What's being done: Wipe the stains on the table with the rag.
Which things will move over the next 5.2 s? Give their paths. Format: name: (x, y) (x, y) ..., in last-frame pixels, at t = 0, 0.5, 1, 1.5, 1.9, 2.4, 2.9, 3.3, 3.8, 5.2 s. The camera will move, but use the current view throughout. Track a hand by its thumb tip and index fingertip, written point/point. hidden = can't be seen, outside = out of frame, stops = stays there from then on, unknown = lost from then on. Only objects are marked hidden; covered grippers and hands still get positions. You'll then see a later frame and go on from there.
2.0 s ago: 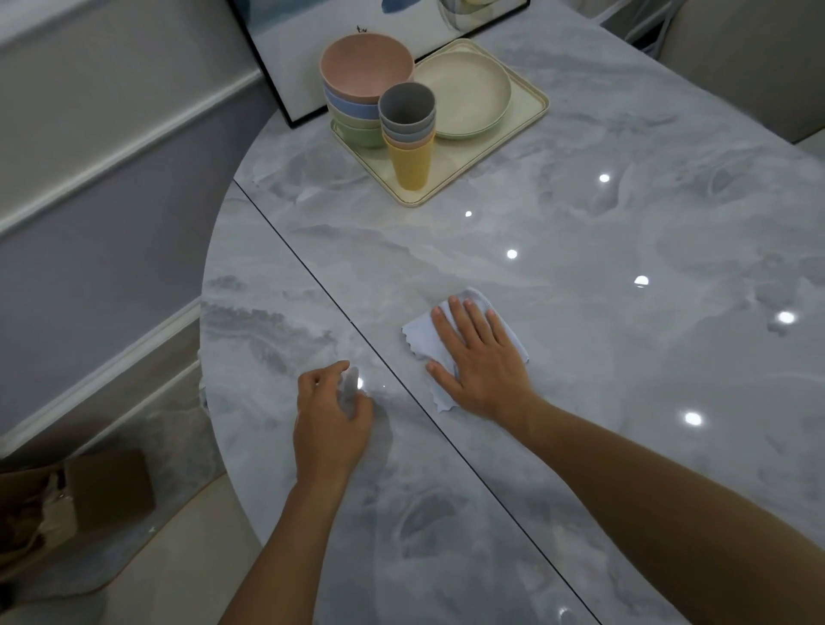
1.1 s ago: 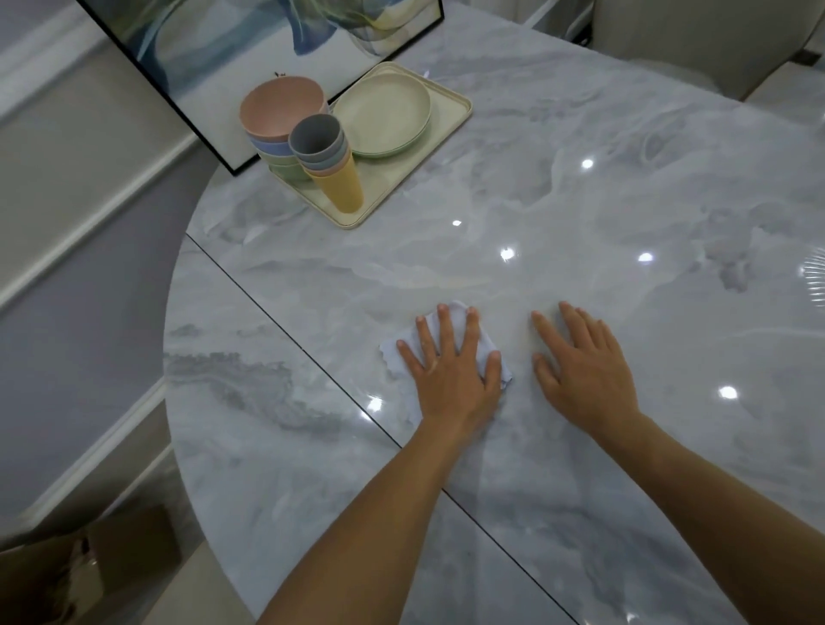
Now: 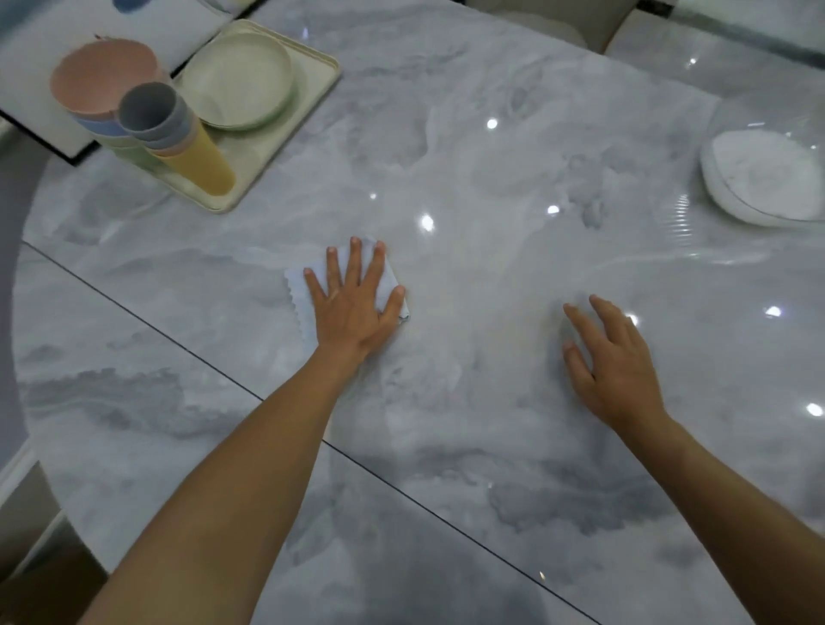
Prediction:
light blue rag: (346, 294) (494, 329) (492, 340) (295, 342) (243, 340) (303, 351) (435, 365) (546, 349) (555, 403) (547, 517)
left hand: (397, 288)/(376, 247) (548, 348)/(537, 295) (545, 359)/(532, 305) (345, 333)/(317, 292) (294, 330)/(266, 291) (357, 347)/(336, 300) (492, 363)/(467, 315) (601, 339)/(566, 296) (608, 392)/(569, 348) (540, 543)/(510, 504)
right hand: (573, 344)/(576, 309) (654, 361)/(651, 326) (638, 357)/(642, 319) (518, 371)/(515, 327) (477, 399)/(470, 354) (513, 428)/(511, 387) (656, 395)/(654, 352) (712, 353)/(705, 309) (684, 369)/(670, 326) (594, 522)/(601, 530)

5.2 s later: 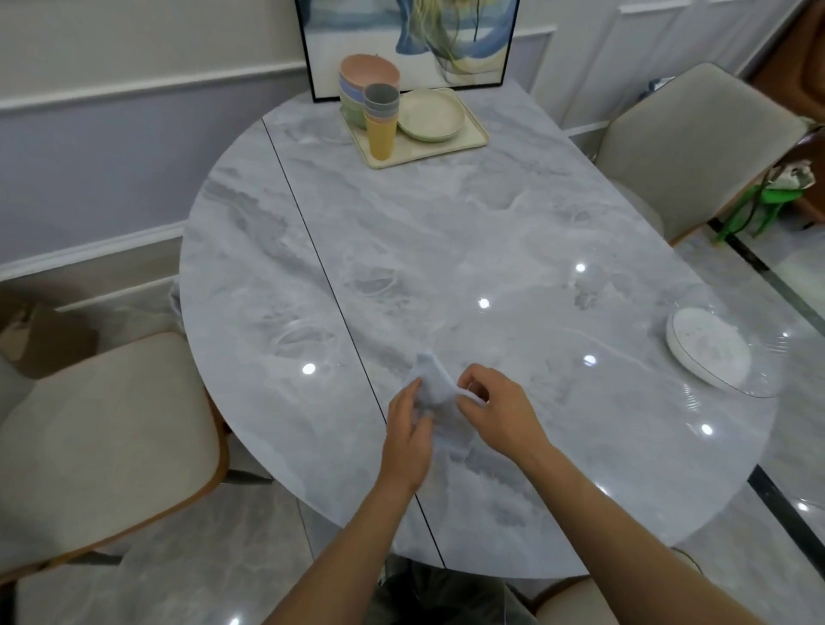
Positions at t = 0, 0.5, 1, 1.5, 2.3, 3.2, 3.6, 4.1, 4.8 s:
light blue rag: (440, 389) (450, 426) (519, 417) (582, 375) (552, 396) (429, 412) (520, 413) (643, 389) (721, 312)
left hand: (425, 411)/(423, 381) (425, 417)/(461, 407) (464, 389)/(500, 389) (579, 358)/(561, 355) (543, 389)/(523, 373) (437, 420)/(429, 422) (533, 420)/(520, 413) (655, 401)/(640, 396) (707, 387)/(696, 376)
right hand: (463, 400)/(464, 399) (448, 474)/(440, 467) (536, 412)/(548, 411) (605, 377)/(619, 372) (569, 399)/(573, 401) (448, 395)/(436, 400) (529, 397)/(521, 405) (635, 370)/(626, 381) (736, 318)/(737, 316)

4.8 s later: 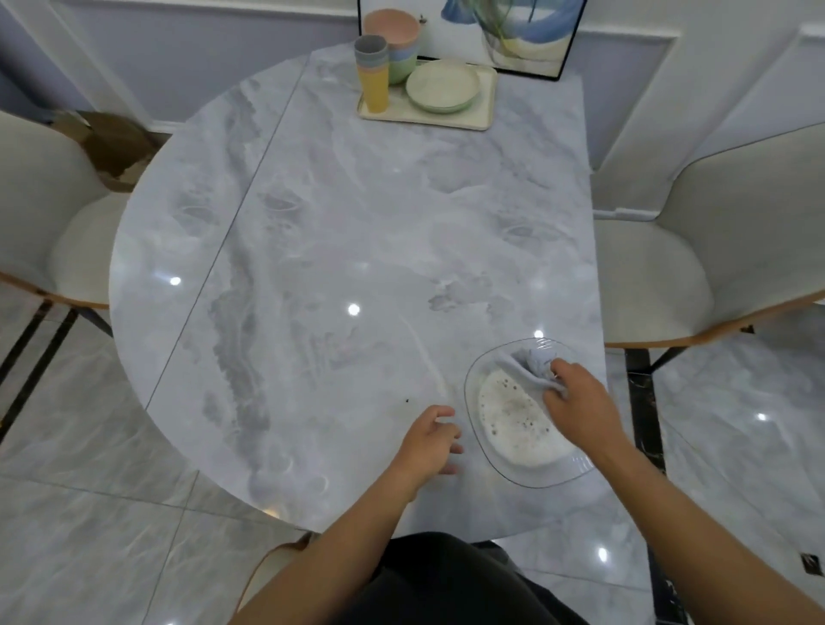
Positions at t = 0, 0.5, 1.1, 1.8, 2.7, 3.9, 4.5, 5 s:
light blue rag: (532, 371) (509, 395) (541, 406) (552, 409) (566, 406) (547, 398) (539, 397) (537, 394)
left hand: (448, 426)/(457, 415) (479, 417)/(475, 401) (481, 412)/(481, 407) (521, 395)/(516, 367) (512, 380)/(515, 379) (518, 426)/(543, 415) (542, 446)/(545, 423) (527, 441)/(527, 409)
right hand: (546, 387)/(545, 385) (515, 408)/(520, 415) (582, 379)/(589, 386) (581, 367)/(576, 368) (625, 349)/(622, 351) (559, 404)/(568, 383) (549, 444)/(551, 428) (551, 410)/(539, 411)

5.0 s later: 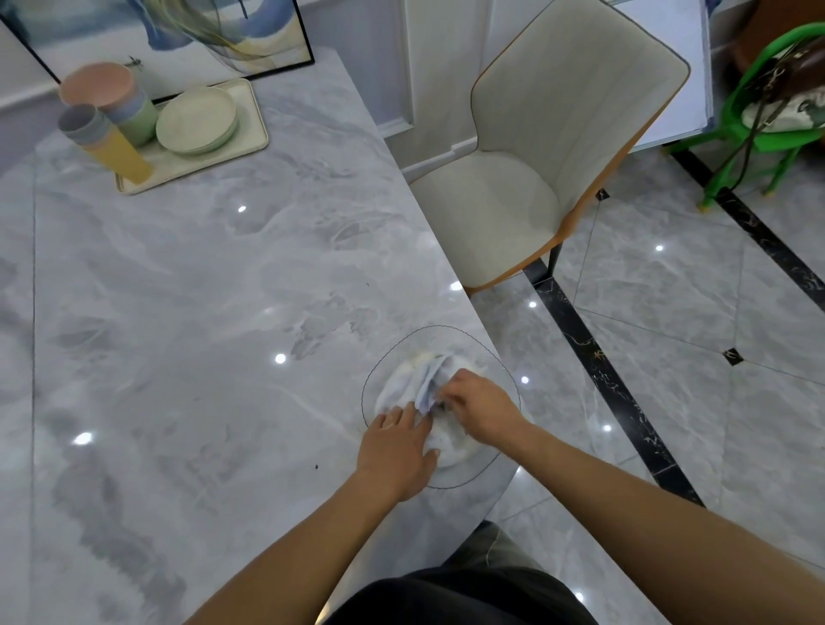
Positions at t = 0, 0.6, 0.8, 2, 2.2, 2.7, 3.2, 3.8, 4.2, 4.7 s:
light blue rag: (428, 389) (435, 393) (433, 395) (433, 383) (427, 390) (433, 409) (434, 408) (430, 399) (436, 398) (443, 392)
left hand: (436, 443)/(428, 407) (417, 439)/(431, 410) (420, 438)/(429, 401) (428, 416)/(412, 409) (425, 413)/(407, 398) (418, 398)/(421, 362) (420, 393)/(424, 357) (406, 397)/(402, 384) (403, 393)/(396, 402) (398, 366)/(402, 381)
right hand: (447, 397)/(439, 403) (481, 424)/(465, 408) (471, 432)/(449, 397) (460, 356)/(447, 360) (462, 366)/(447, 366) (456, 397)/(441, 408) (448, 390)/(445, 397) (465, 382)/(469, 379) (465, 407)/(462, 398) (470, 374)/(472, 375)

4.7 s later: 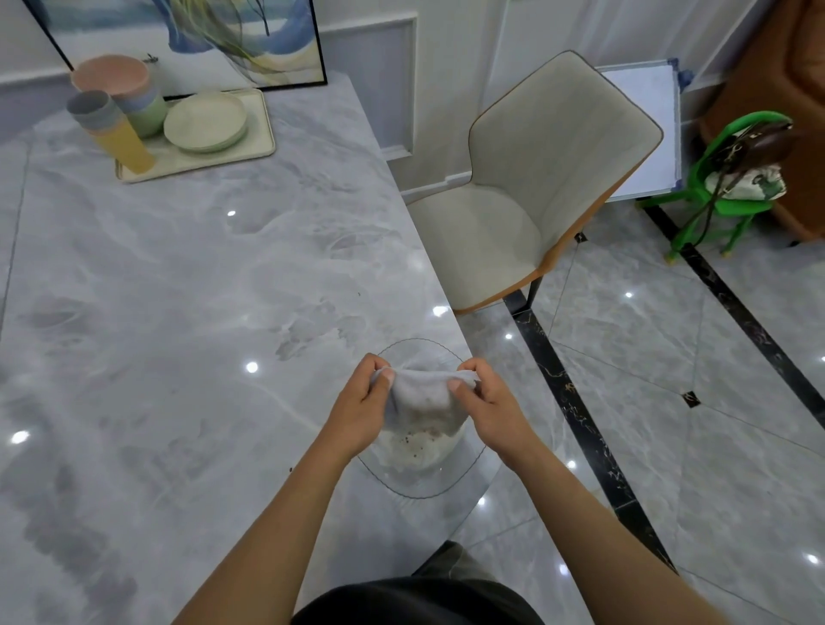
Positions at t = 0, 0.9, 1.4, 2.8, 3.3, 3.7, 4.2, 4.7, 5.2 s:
light blue rag: (427, 397) (416, 402) (418, 406) (414, 403) (415, 404) (420, 405) (422, 406) (416, 412) (414, 421)
left hand: (386, 368)/(389, 383) (389, 386)/(385, 393) (379, 400)/(383, 391) (399, 394)/(424, 399) (400, 400)/(412, 391) (402, 391)/(415, 384) (408, 380)/(426, 397) (408, 412)/(424, 414) (426, 431)/(424, 435)
right hand: (454, 383)/(456, 384) (443, 382)/(438, 383) (440, 412)/(434, 373) (416, 406)/(412, 392) (426, 395)/(424, 373) (428, 393)/(428, 392) (437, 408)/(431, 397) (425, 403)/(419, 388) (430, 438)/(399, 402)

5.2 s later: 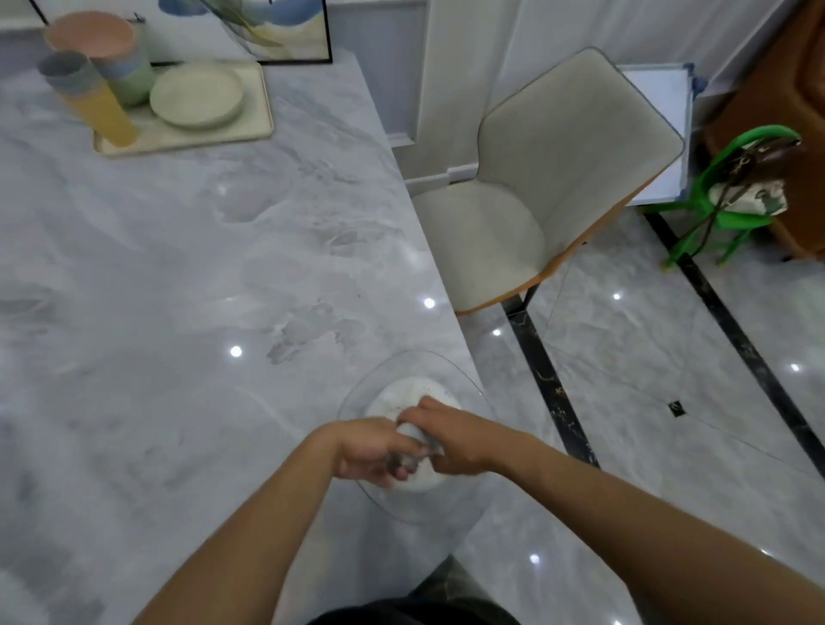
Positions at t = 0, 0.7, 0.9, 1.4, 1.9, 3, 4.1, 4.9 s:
light blue rag: (415, 442) (423, 431) (423, 427) (422, 436) (413, 417) (450, 409) (456, 377) (410, 364)
clear glass bowl: (415, 436) (415, 436) (415, 436) (415, 436) (415, 436) (415, 436) (415, 436) (392, 447)
left hand: (429, 455)/(426, 459) (421, 448)/(411, 445) (411, 434)/(406, 433) (405, 426)/(401, 425) (401, 409)/(400, 409) (395, 414)/(398, 410) (362, 475)/(345, 486) (319, 512)/(334, 495)
right hand: (431, 460)/(400, 419) (436, 427)/(430, 418) (433, 431)/(437, 427) (414, 458)/(409, 450) (401, 445)/(409, 443) (443, 430)/(452, 407) (463, 393)/(456, 372) (420, 376)/(417, 369)

